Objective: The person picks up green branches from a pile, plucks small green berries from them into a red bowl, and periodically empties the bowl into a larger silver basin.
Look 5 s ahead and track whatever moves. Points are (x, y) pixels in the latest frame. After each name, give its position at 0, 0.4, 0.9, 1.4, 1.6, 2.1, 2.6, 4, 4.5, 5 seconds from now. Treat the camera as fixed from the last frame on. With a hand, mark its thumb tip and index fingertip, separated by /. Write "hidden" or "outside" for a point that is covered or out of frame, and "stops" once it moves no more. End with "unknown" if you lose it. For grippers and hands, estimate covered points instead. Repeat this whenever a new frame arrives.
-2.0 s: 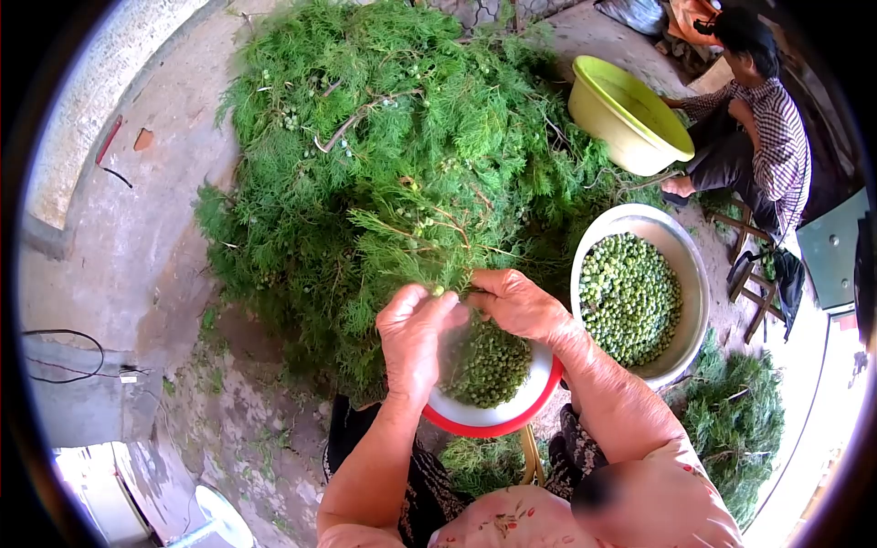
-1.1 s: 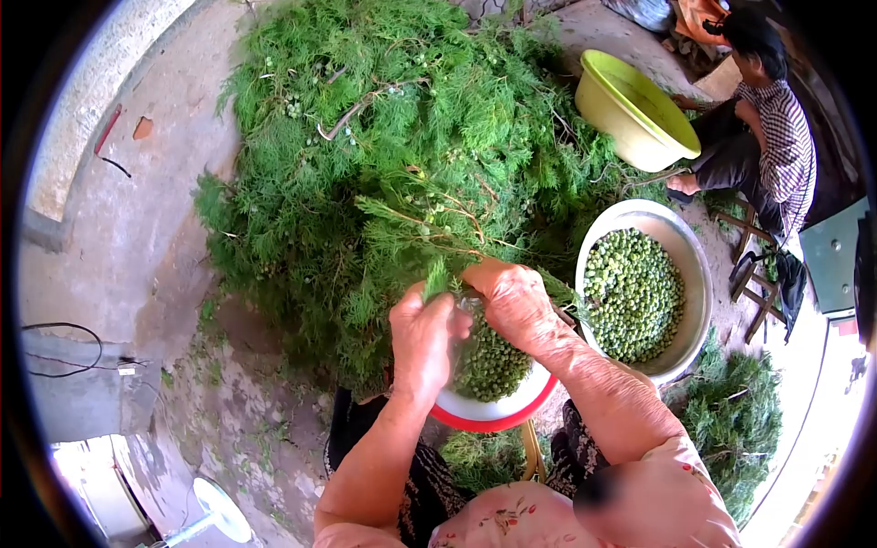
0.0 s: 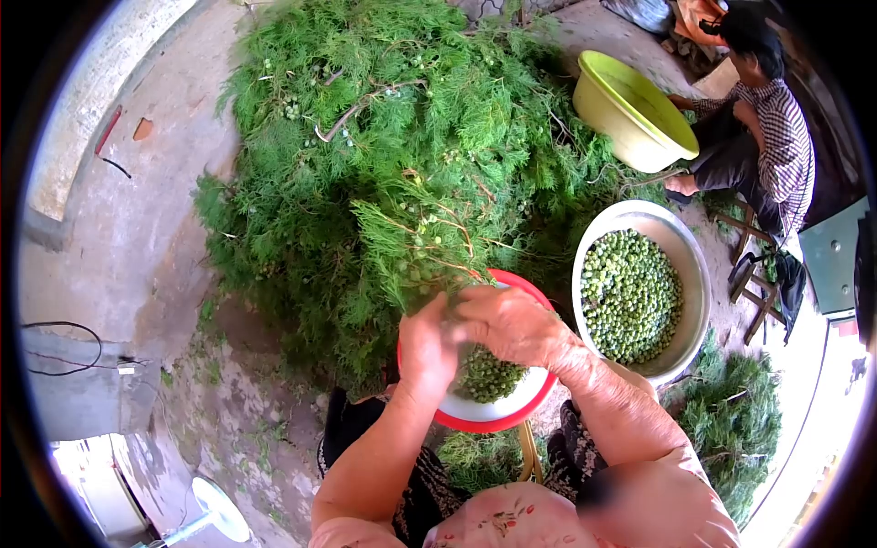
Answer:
green cypress branch with berries: (432, 253) (429, 257) (426, 266) (419, 268) (420, 272) (417, 268) (396, 273) (430, 265) stops
left hand: (438, 294)/(449, 288) (440, 297)/(441, 285) (446, 299)/(436, 283) (434, 303)/(414, 285) (436, 307)/(421, 287) (419, 295)/(414, 275) (389, 285)/(389, 269) (426, 291)/(426, 278) (435, 287)/(428, 265) (427, 286)/(452, 283)
right hand: (464, 323)/(467, 316) (469, 297)/(462, 282) (478, 272)/(476, 259) (456, 306)/(443, 290) (452, 306)/(447, 297) (485, 249)/(475, 239) (485, 321)/(478, 308) (446, 305)/(446, 273) (437, 296)/(451, 283) (455, 279)/(454, 282)

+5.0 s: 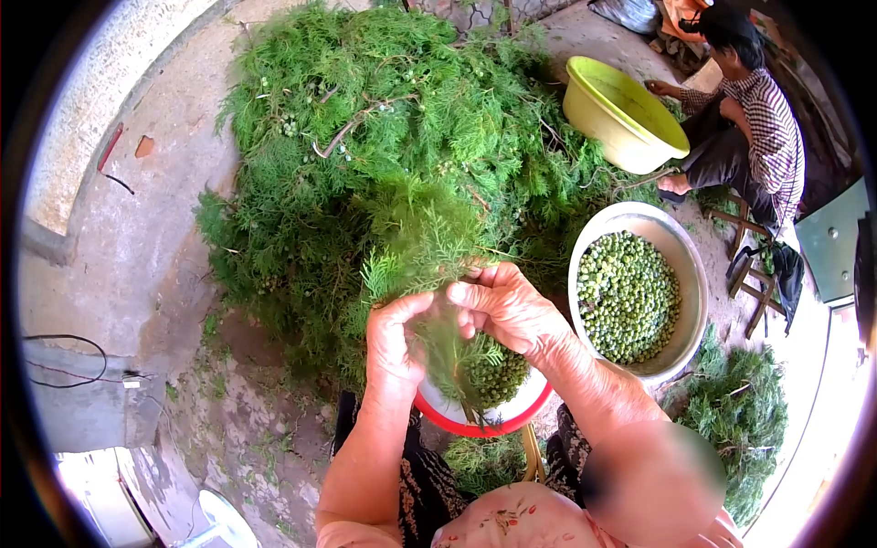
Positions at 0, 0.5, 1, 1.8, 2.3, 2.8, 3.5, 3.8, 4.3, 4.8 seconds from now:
green cypress branch with berries: (425, 271) (421, 269) (424, 270) (435, 271) (413, 272) (413, 270) (420, 275) (438, 275) (446, 265) (439, 288)
left hand: (423, 292)/(447, 289) (411, 286)/(416, 285) (447, 296)/(437, 280) (441, 305)/(433, 291) (388, 284)/(395, 286) (402, 288)/(405, 285) (415, 301)/(424, 287) (440, 308)/(446, 293) (441, 326)/(454, 321) (448, 314)/(455, 309)
right hand: (449, 285)/(448, 287) (505, 233)/(496, 235) (443, 291)/(449, 246) (494, 231)/(491, 251) (486, 259)/(485, 268) (451, 297)/(451, 305) (481, 338)/(468, 327) (500, 273)/(490, 254) (465, 324)/(443, 295) (469, 280)/(468, 268)

